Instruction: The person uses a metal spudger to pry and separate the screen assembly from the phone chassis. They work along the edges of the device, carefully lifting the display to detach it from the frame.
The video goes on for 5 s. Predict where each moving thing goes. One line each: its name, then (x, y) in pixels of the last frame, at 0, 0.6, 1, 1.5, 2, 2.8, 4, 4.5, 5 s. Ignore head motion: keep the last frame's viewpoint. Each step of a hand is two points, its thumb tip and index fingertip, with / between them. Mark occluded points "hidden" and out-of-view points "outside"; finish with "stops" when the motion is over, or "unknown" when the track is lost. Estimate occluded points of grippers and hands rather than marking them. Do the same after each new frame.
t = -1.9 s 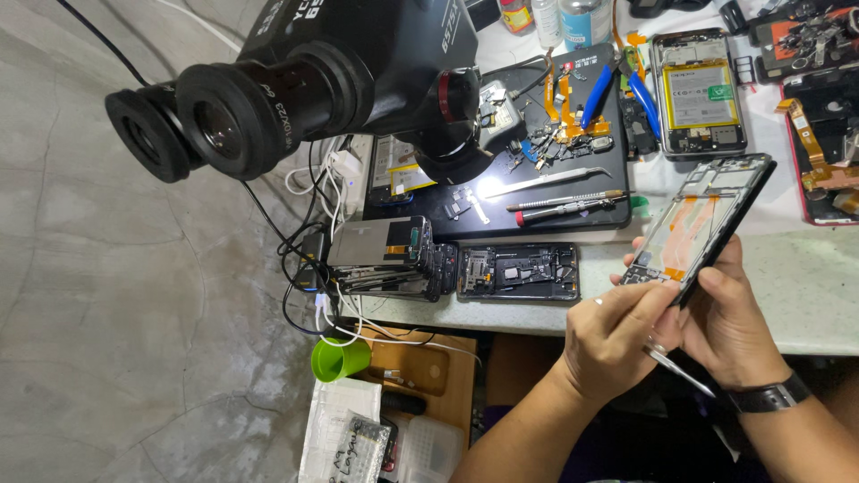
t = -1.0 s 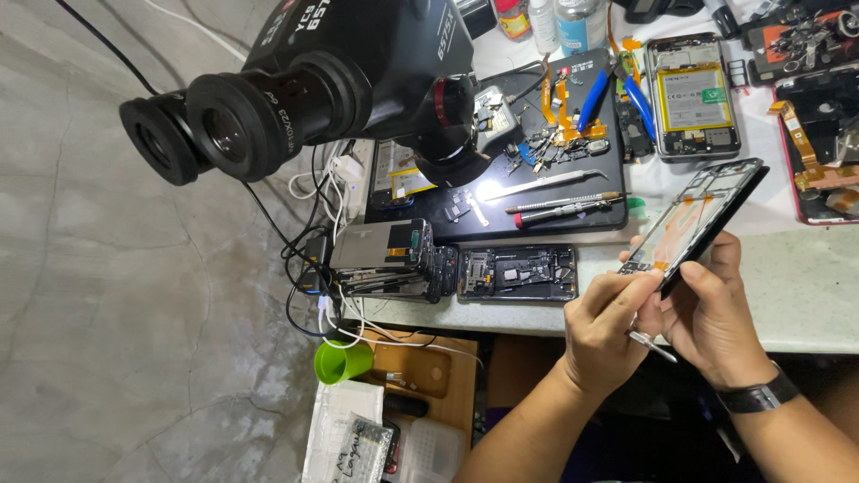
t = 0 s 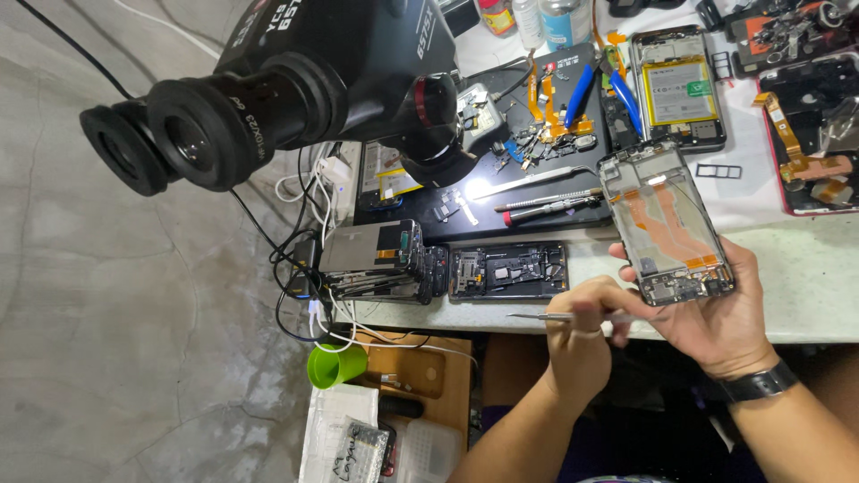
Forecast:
open phone chassis with orange flex cables: (666, 223) (631, 252) (630, 257) (632, 260) (631, 263) (626, 272) (625, 260) (623, 257) (622, 252)
thin metal spudger: (570, 317) (594, 299) (612, 300) (616, 283) (631, 279) (649, 237) (602, 307) (609, 326) (610, 329)
left hand: (583, 296)/(645, 307) (651, 294)/(651, 281) (666, 292)/(670, 278) (667, 282)/(670, 273) (670, 278)/(672, 269) (672, 258)/(666, 240) (653, 307)/(641, 299) (663, 309)/(661, 305) (661, 316)/(661, 312)
right hand: (733, 232)/(643, 216) (690, 235)/(636, 250) (688, 237)/(651, 258) (686, 238)/(636, 252) (683, 241)/(633, 260) (681, 241)/(632, 238) (683, 249)/(616, 257) stops

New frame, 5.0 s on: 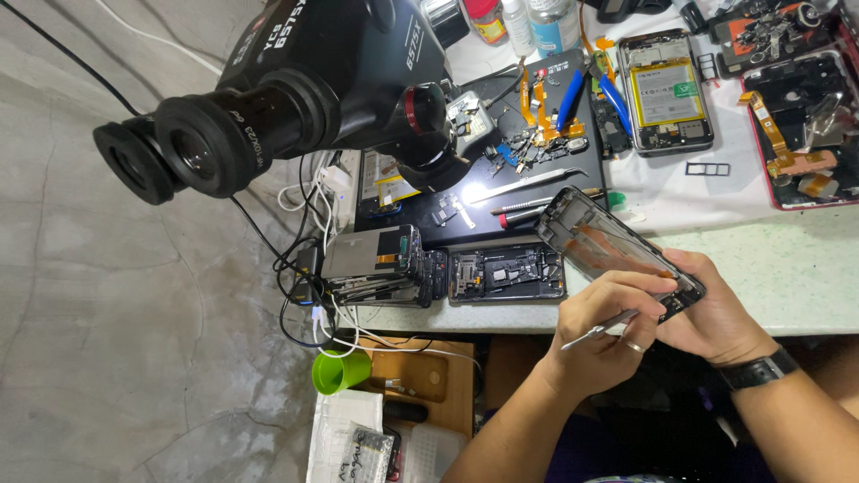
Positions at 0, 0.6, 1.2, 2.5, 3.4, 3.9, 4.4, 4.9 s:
open phone chassis with orange flex cables: (619, 252) (638, 225) (688, 227) (703, 235) (711, 237) (718, 243) (713, 259) (699, 258)
thin metal spudger: (604, 326) (602, 328) (541, 298) (611, 314) (610, 323) (573, 291) (580, 287) (632, 318)
left hand: (654, 312)/(653, 308) (655, 312)/(651, 308) (579, 297)/(581, 289) (606, 284)/(607, 269) (615, 287)/(614, 277) (620, 290)/(611, 286) (618, 295)/(608, 286) (607, 312)/(602, 305)
right hand: (673, 250)/(612, 254) (677, 246)/(634, 217) (661, 277)/(659, 210) (650, 275)/(683, 206) (659, 278)/(692, 204) (659, 286)/(704, 198) (655, 308)/(711, 201) (641, 312)/(690, 202)

